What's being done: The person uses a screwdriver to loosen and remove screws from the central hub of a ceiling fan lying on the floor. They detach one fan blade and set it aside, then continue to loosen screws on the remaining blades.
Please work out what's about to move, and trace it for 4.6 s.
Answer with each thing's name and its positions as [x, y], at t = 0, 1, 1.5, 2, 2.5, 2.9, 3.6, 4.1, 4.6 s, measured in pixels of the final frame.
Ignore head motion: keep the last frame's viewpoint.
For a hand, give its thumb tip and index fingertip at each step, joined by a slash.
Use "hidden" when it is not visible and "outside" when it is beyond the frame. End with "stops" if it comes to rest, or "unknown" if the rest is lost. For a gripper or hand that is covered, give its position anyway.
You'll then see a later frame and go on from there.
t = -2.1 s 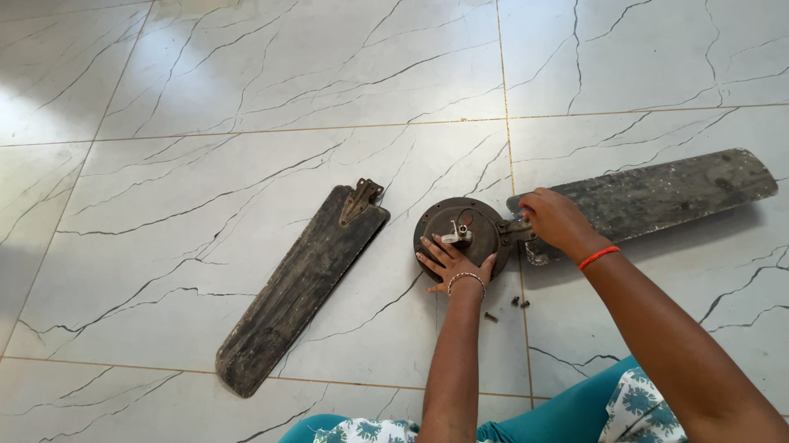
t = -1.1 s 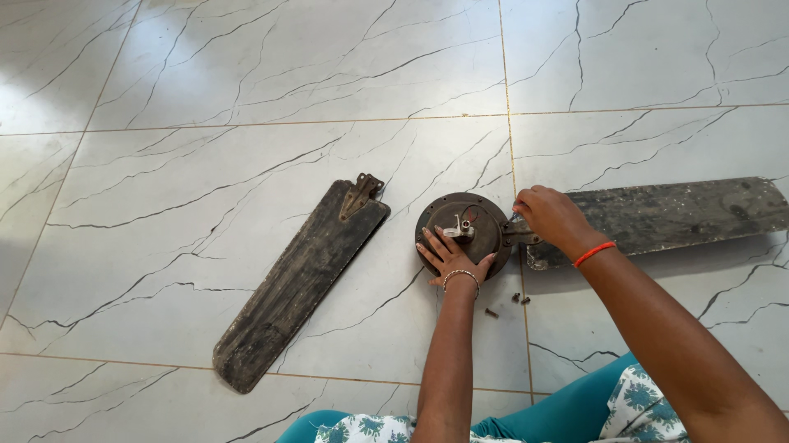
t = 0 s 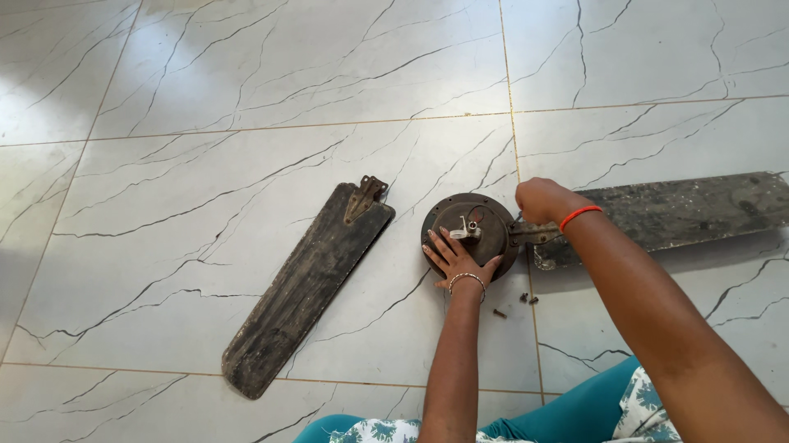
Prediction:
left hand: [503, 260]/[441, 230] [502, 261]/[442, 228] [502, 261]/[442, 230] [501, 262]/[442, 230] [491, 283]/[453, 249] [490, 263]/[504, 235] [475, 273]/[493, 230] [468, 270]/[492, 229] [472, 259]/[494, 227]

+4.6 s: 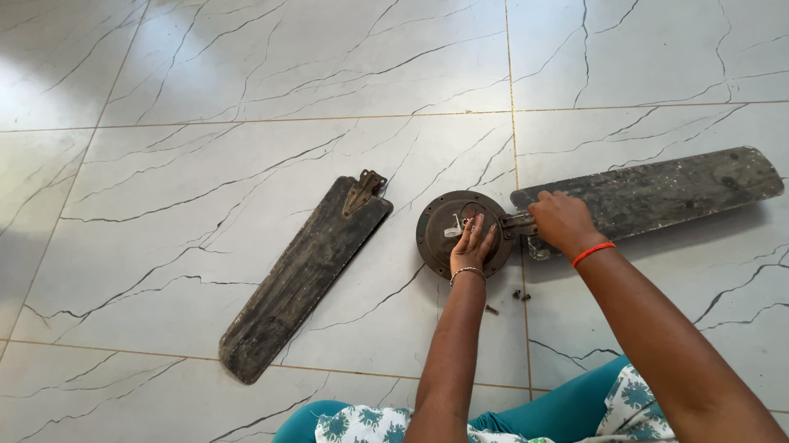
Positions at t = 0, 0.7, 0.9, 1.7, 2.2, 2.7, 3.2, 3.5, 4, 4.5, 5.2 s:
right hand: [541, 216]/[534, 216] [533, 210]/[530, 211] [524, 204]/[523, 207] [534, 208]/[530, 207] [530, 212]/[522, 209] [533, 212]/[529, 212] [529, 209]/[525, 210] [518, 197]/[521, 193] [517, 184]/[527, 189] [533, 197]/[528, 195] [513, 207]/[505, 202]

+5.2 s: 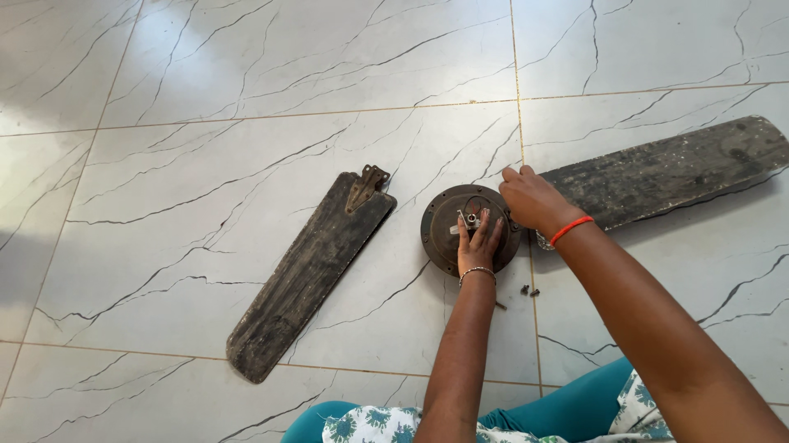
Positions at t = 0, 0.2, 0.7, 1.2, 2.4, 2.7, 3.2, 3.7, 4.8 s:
right hand: [519, 202]/[511, 196] [527, 195]/[525, 188] [523, 196]/[516, 194] [532, 194]/[533, 195] [520, 191]/[513, 187] [522, 195]/[513, 188] [529, 195]/[525, 190] [530, 202]/[517, 194] [529, 200]/[526, 195]

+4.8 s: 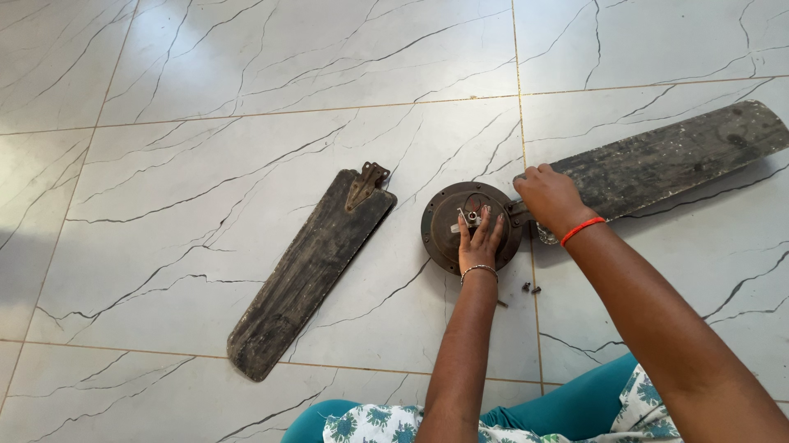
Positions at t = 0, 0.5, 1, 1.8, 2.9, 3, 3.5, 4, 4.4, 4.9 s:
small screwdriver: [518, 203] [519, 203] [519, 202] [522, 212] [522, 224] stops
left hand: [474, 261]/[502, 219] [476, 259]/[502, 217] [480, 257]/[500, 217] [465, 258]/[492, 220] [451, 266]/[486, 223] stops
right hand: [530, 195]/[527, 190] [539, 205]/[540, 205] [541, 202]/[541, 202] [535, 202]/[534, 202] [533, 215]/[535, 215] [540, 215]/[538, 214] [526, 213]/[526, 212] [542, 213]/[537, 211] [530, 213]/[527, 215] [543, 218]/[542, 216]

